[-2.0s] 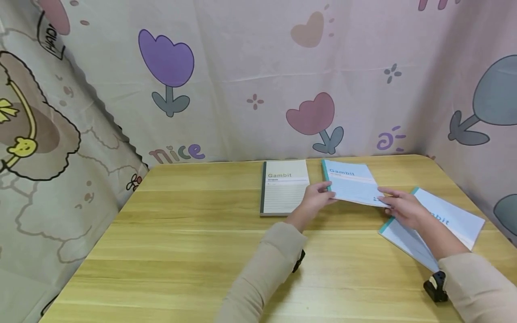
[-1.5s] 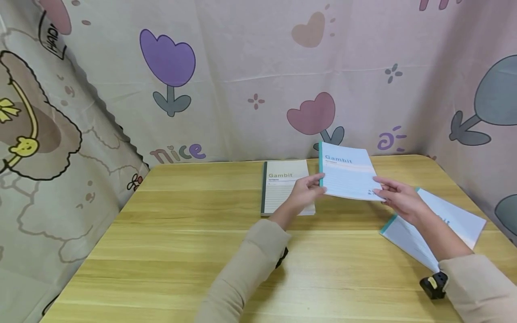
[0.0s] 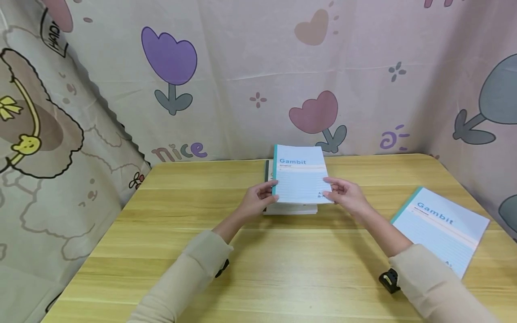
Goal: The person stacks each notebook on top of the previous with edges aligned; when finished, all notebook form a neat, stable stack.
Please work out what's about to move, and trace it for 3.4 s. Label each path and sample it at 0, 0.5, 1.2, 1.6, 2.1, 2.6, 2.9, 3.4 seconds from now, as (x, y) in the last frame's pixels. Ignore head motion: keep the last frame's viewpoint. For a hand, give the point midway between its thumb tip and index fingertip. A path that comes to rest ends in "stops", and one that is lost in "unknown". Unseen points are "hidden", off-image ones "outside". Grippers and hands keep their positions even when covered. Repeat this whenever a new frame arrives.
light blue Gambit notebook: (301, 174) (291, 179) (289, 183) stops
left hand: (274, 190) (266, 195) (266, 198) (266, 200) (266, 200) (279, 195) (307, 208) (348, 233)
right hand: (321, 187) (309, 191) (305, 194) (305, 196) (305, 197) (334, 186) (363, 187) (405, 199)

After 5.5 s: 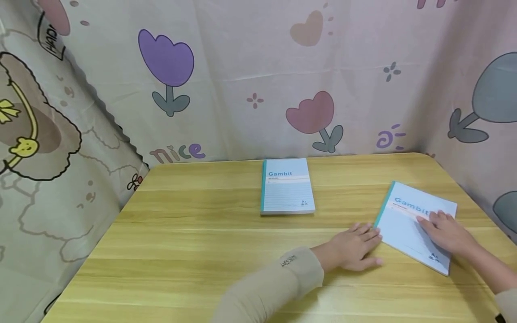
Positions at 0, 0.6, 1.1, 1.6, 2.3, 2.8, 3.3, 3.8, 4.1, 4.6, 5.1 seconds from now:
light blue Gambit notebook: (416, 224) (396, 218) (384, 215) (371, 211) (356, 208) (353, 207) (353, 208) (353, 208) (353, 207) (355, 205) (356, 202)
left hand: (382, 252) (365, 251) (356, 250) (344, 249) (333, 249) (332, 240) (334, 235) (338, 236) (338, 232) (333, 213) (333, 207)
right hand: (428, 218) (404, 211) (389, 206) (373, 202) (356, 199) (360, 190) (383, 209) (373, 223) (372, 224) (373, 219) (378, 215)

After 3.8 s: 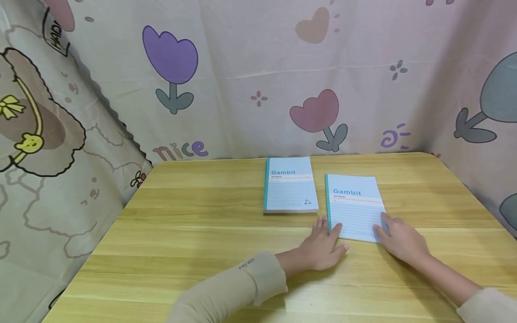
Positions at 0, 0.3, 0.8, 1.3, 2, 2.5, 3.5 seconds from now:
light blue Gambit notebook: (357, 207) (357, 207) (359, 205) (360, 202) (345, 185) (327, 178) (293, 178)
left hand: (342, 236) (342, 232) (337, 213) (337, 206) (319, 195) (299, 190) (268, 190)
right hand: (378, 223) (376, 224) (377, 219) (383, 215) (371, 201) (350, 192) (310, 189)

